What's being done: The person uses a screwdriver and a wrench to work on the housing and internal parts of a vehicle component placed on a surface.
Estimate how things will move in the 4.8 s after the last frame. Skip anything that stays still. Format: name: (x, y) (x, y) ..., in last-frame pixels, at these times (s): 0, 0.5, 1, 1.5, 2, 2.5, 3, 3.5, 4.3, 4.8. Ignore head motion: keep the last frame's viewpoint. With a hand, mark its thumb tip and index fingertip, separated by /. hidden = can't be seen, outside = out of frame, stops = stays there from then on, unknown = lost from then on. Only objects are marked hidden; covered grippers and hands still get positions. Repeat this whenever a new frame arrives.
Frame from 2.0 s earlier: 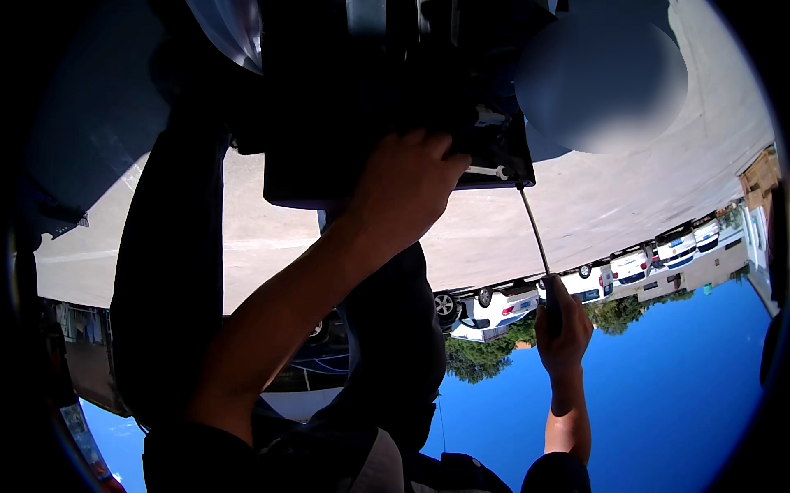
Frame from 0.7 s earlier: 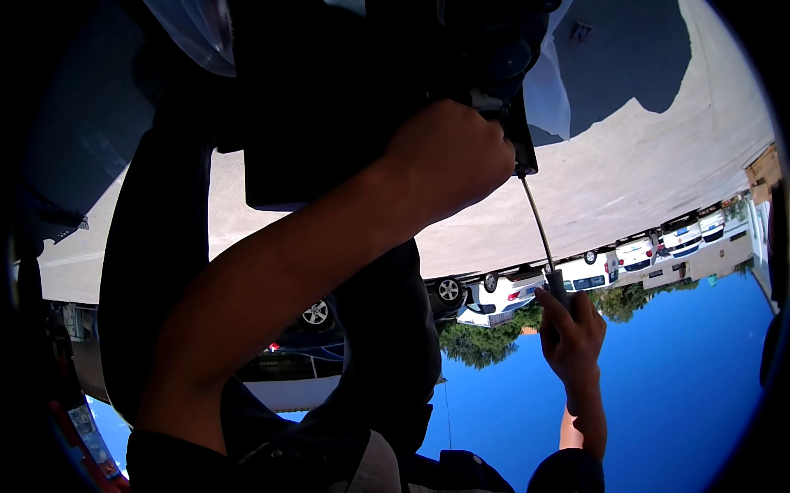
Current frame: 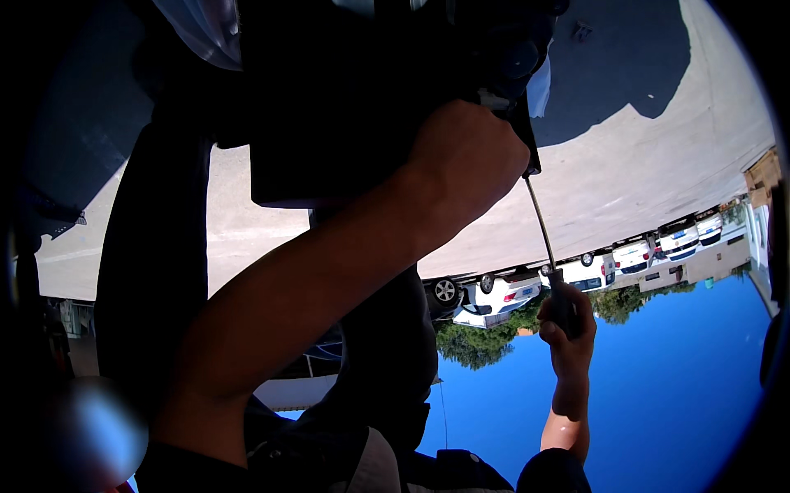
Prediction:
silver combination wrench: hidden hidden hidden hidden hidden hidden (470, 167) (490, 186) (594, 98) (587, 91)
left hand: (479, 163)/(470, 171) (464, 162)/(455, 166) (464, 163)/(455, 165) (467, 168)/(459, 169) (470, 162)/(462, 165) (463, 161)/(457, 163) (437, 178)/(436, 165) (460, 185)/(459, 178) (559, 117)/(551, 106) (556, 113)/(542, 109)
right hand: (552, 319)/(560, 288) (570, 319)/(573, 286) (552, 317)/(562, 284) (542, 315)/(561, 279) (542, 310)/(539, 290) (543, 314)/(562, 281) (558, 319)/(569, 278) (541, 318)/(544, 296) (534, 298)/(540, 274) (537, 300)/(541, 275)

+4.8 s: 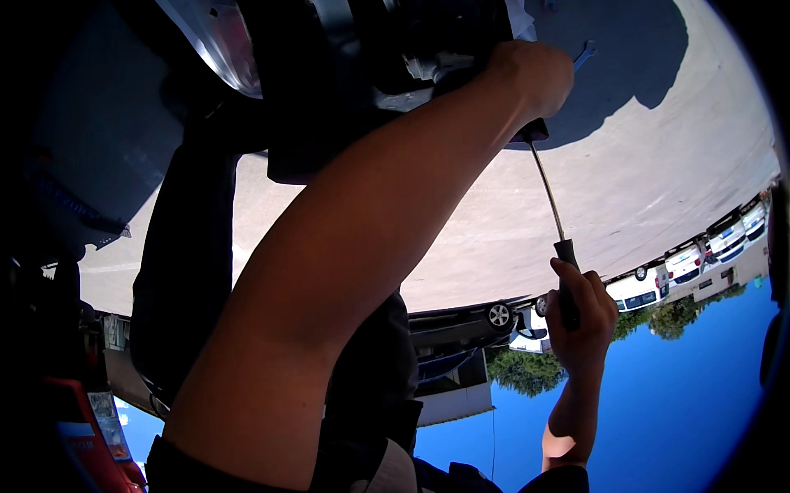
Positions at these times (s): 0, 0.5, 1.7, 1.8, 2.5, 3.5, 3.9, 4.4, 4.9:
long screwdriver with dark handle: (560, 233) (563, 233) (554, 250) (555, 251) (563, 242) (552, 240) stops
silver combination wrench: (578, 60) (579, 63) (599, 130) (601, 132) (603, 99) (457, 117) (465, 151) (473, 144) (487, 139)
left hand: (553, 91)/(539, 91) (540, 98)/(537, 97) (567, 127)/(560, 122) (570, 129)/(563, 124) (586, 108)/(560, 104) (480, 123)/(483, 111) (463, 168)/(473, 145) (469, 168)/(469, 149) (462, 154)/(460, 152)
right hand: (557, 296)/(556, 264) (563, 297)/(561, 264) (547, 299)/(542, 273) (547, 299)/(543, 273) (558, 300)/(553, 275) (550, 299)/(542, 274) stops

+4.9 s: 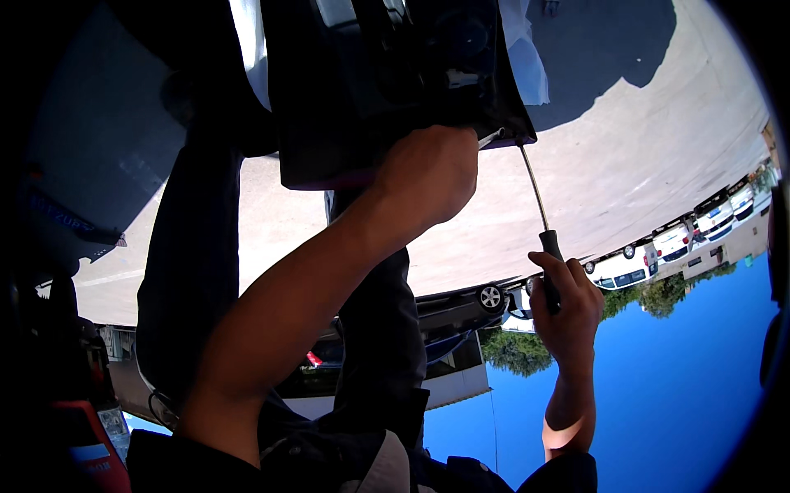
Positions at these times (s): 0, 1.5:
left hand: (461, 155)/(458, 151) (479, 149)/(458, 140)

